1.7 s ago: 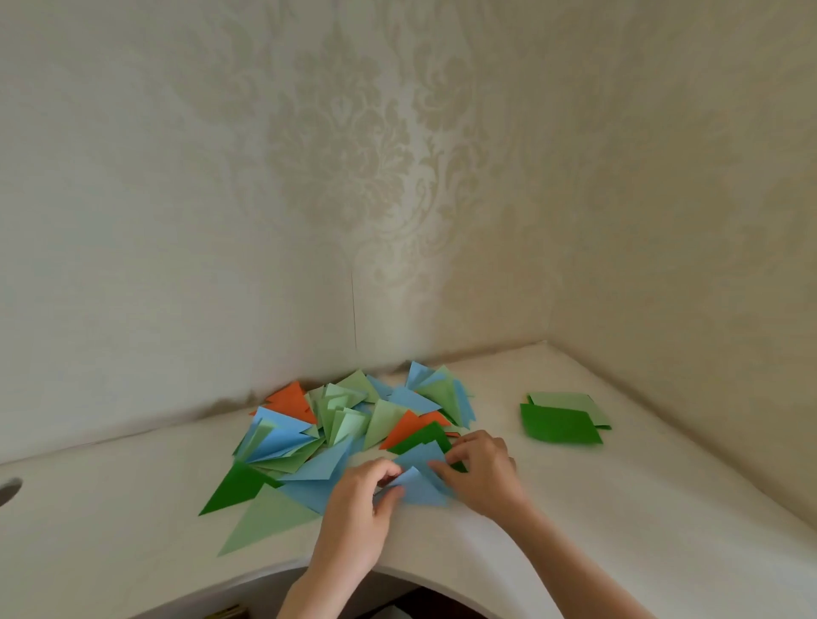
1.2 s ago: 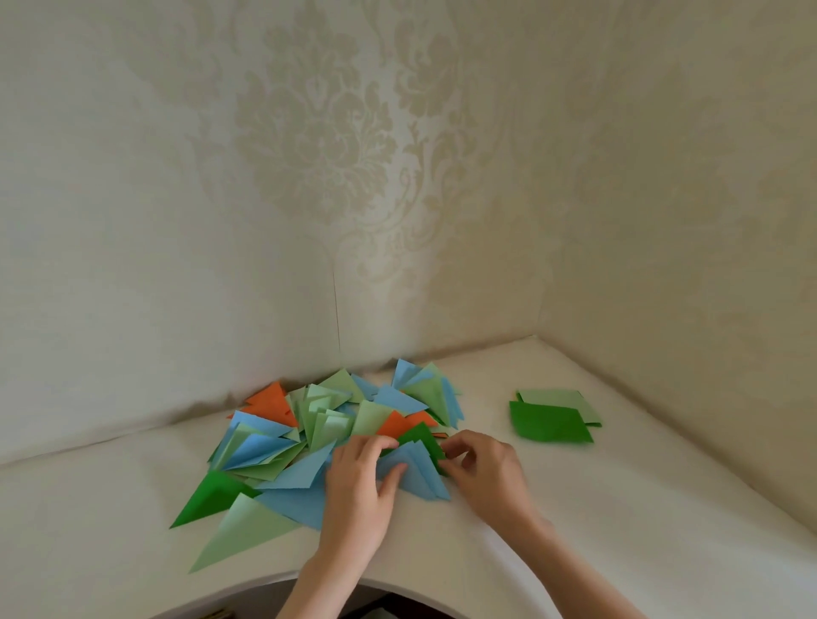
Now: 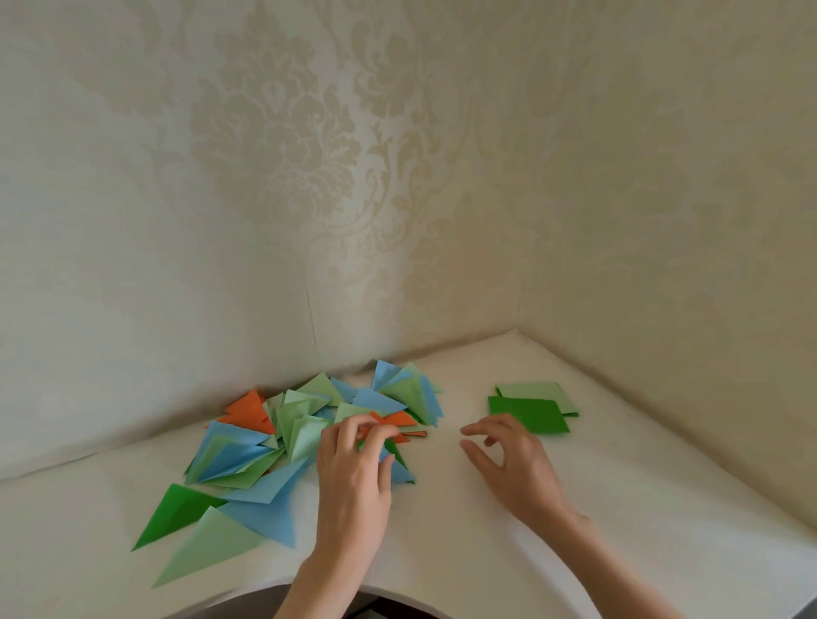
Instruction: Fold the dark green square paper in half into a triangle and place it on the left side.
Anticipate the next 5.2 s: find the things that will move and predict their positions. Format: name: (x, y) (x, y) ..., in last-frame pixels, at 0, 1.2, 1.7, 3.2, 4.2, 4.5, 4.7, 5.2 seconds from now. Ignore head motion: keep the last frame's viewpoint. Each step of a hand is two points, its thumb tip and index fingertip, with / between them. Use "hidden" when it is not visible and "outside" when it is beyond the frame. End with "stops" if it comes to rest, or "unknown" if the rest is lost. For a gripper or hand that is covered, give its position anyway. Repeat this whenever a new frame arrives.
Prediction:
dark green paper: (530, 413) (523, 410) (550, 441) (544, 454) (544, 460) (554, 463) (541, 469) (511, 468)
left hand: (389, 462)/(398, 435) (498, 428)/(504, 412) (533, 458)/(533, 455) (526, 461)/(527, 456) (518, 456)/(532, 453) (556, 480)/(546, 458) (563, 502)/(539, 461) (485, 472)/(499, 464)
right hand: (461, 447)/(461, 435) (508, 434)/(505, 429) (543, 468)/(540, 466) (544, 472)/(553, 479) (553, 475)/(549, 456) (598, 473)/(571, 440) (584, 497)/(549, 448) (525, 475)/(523, 473)

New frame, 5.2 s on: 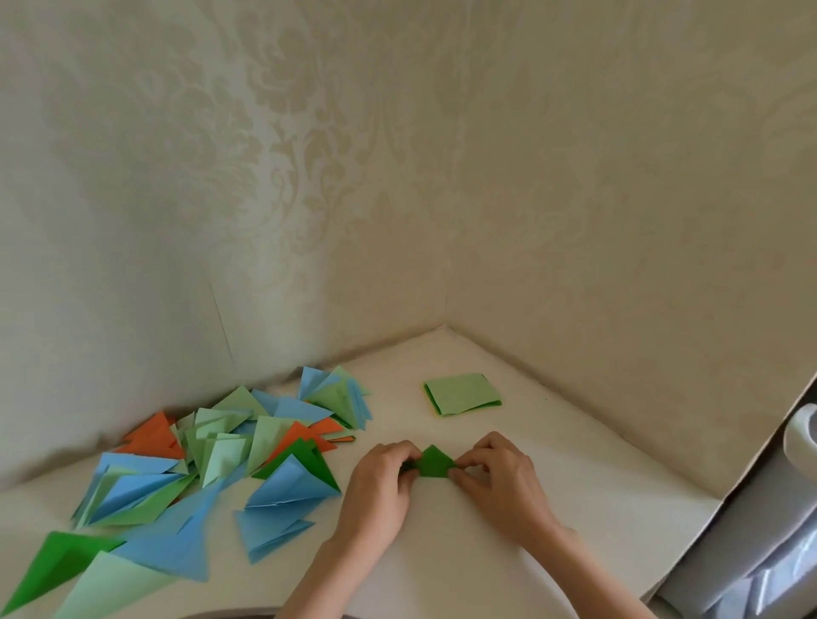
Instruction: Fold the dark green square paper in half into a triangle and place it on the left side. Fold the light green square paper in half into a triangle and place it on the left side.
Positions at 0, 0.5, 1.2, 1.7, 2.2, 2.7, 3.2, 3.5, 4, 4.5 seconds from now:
dark green paper: (434, 463) (435, 459) (438, 463) (418, 449) (392, 406) stops
light green paper: (463, 393) (463, 393) (463, 393) (463, 393) (463, 393) (456, 391) (474, 440) stops
left hand: (412, 470)/(424, 460) (431, 455)/(426, 445) (428, 458)/(417, 444) (404, 441)/(405, 429) (377, 398)/(378, 387) (417, 432)/(423, 410) (433, 468)/(450, 444) (449, 459)/(452, 448) (455, 465)/(460, 444) (430, 471)/(454, 446)
right hand: (448, 468)/(448, 466) (438, 455)/(455, 457) (460, 463)/(457, 456) (464, 458)/(462, 451) (444, 408)/(443, 397) (445, 407)/(450, 415) (456, 470)/(456, 472) (457, 471)/(458, 468) (459, 472)/(462, 455) (462, 469)/(463, 471)

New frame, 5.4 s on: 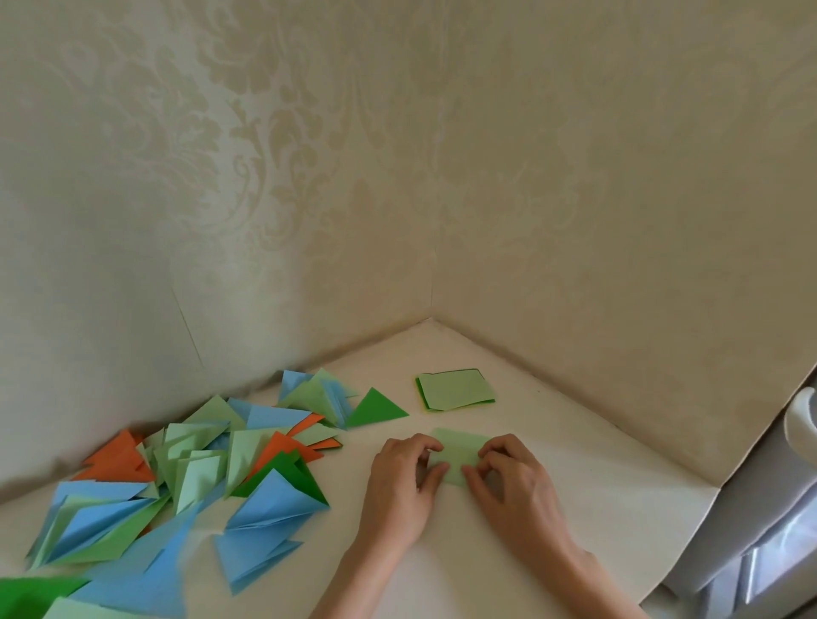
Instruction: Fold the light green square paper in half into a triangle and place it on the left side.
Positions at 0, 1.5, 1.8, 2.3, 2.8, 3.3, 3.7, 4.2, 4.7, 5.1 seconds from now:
light green paper: (457, 454) (437, 486) (425, 470) (420, 459) (421, 467) (424, 472) (394, 436) (375, 411) (385, 429) (385, 429)
light green paper: (456, 389) (456, 389) (456, 389) (456, 389) (456, 389) (456, 389) (456, 389) (451, 382) (462, 405) (473, 457)
left hand: (448, 461)/(445, 445) (440, 489)/(439, 462) (399, 487)/(417, 456) (418, 464)/(409, 442) (380, 473)/(392, 456) (430, 466)/(404, 445) (386, 437)/(377, 418) (377, 422)/(361, 405) (419, 435)/(414, 413) (458, 503)/(456, 478)
right hand: (466, 471)/(480, 485) (453, 480)/(443, 463) (448, 474)/(445, 474) (431, 463)/(450, 463) (450, 474)/(452, 460) (451, 472)/(450, 459) (457, 440)/(454, 427) (438, 411)/(435, 406) (471, 420)/(470, 415) (464, 499)/(464, 495)

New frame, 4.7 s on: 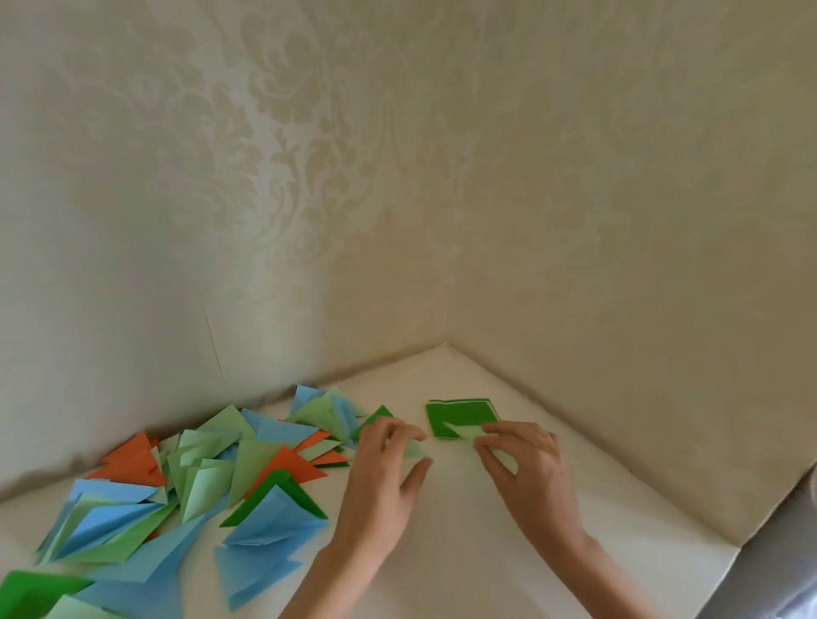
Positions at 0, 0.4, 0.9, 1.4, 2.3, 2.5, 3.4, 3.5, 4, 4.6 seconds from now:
light green paper: (474, 435) (481, 491) (484, 485) (480, 493) (459, 504) (459, 501) (458, 502) (461, 502) (468, 524) (450, 508)
left hand: (428, 462)/(424, 439) (463, 537)/(462, 511) (468, 514)/(467, 500) (445, 516)/(464, 500) (436, 527)/(438, 527) (445, 511)/(438, 507) (428, 509)/(439, 498) (435, 504)/(448, 493) (496, 565)/(465, 501) (435, 521)/(442, 515)
right hand: (481, 451)/(481, 446) (470, 534)/(470, 530) (465, 528)/(472, 515) (479, 519)/(475, 512) (477, 537)/(480, 535) (467, 543)/(473, 532) (461, 528)/(475, 510) (460, 529)/(475, 509) (479, 488)/(480, 483) (470, 545)/(469, 515)

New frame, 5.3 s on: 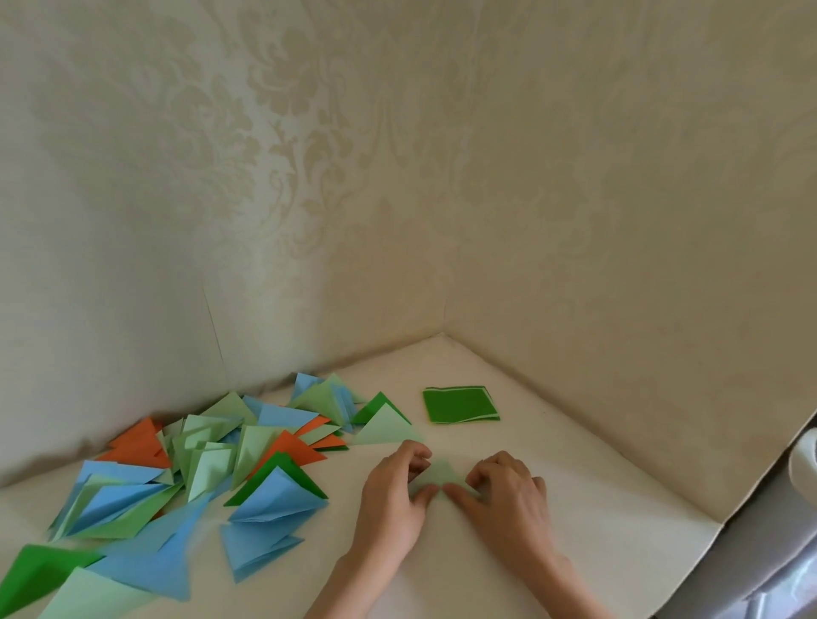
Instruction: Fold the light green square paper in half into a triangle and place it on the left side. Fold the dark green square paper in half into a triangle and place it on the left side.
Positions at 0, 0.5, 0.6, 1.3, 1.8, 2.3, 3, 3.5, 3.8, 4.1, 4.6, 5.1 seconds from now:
light green paper: (440, 476) (443, 489) (445, 492) (450, 489) (393, 443) (388, 436) (396, 453) stops
dark green paper: (461, 405) (461, 405) (461, 405) (461, 405) (461, 405) (457, 403) (470, 418) (494, 469) (493, 468) (493, 467) (486, 471) (484, 476)
left hand: (436, 482)/(432, 459) (401, 489)/(416, 472) (401, 484)/(413, 469) (454, 487)/(441, 459) (392, 439)/(384, 418) (384, 433)/(377, 415) (405, 446)/(397, 412) (457, 498)/(472, 469) (467, 500)/(476, 472) (476, 485)/(482, 466) (475, 484)/(475, 469) (452, 476)/(472, 467)
right hand: (445, 481)/(469, 485) (461, 491)/(470, 480) (460, 491)/(470, 484) (462, 491)/(470, 483) (446, 426)/(448, 396) (443, 417)/(437, 419) (482, 426)/(477, 424) (474, 498)/(467, 494) (478, 497)/(480, 497) (483, 493)/(483, 489) (481, 493)/(487, 468) (491, 479)/(487, 472)

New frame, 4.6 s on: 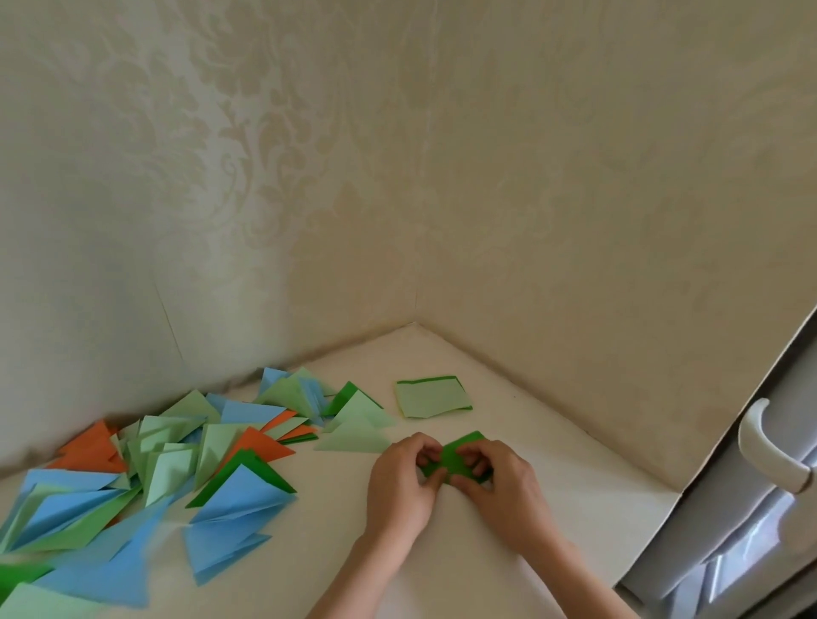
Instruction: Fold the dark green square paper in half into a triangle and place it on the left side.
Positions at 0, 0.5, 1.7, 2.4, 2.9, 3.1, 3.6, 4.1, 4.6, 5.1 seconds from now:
dark green paper: (457, 457) (455, 461) (452, 464) (454, 463) (459, 467) (461, 473) (446, 484) (436, 475) (432, 473) (429, 478)
left hand: (446, 470)/(445, 455) (423, 463)/(442, 453) (439, 473)/(436, 474) (452, 473)/(439, 444) (430, 466)/(452, 457) (455, 469)/(452, 453) (435, 489)/(437, 486) (429, 479)/(418, 475) (435, 479)/(418, 458) (402, 484)/(407, 469)
right hand: (452, 478)/(457, 453) (462, 464)/(457, 457) (458, 489)/(464, 493) (452, 485)/(468, 472) (463, 485)/(465, 445) (492, 473)/(470, 450) (453, 494)/(449, 479) (442, 475)/(449, 475) (437, 475)/(452, 466) (447, 481)/(451, 469)

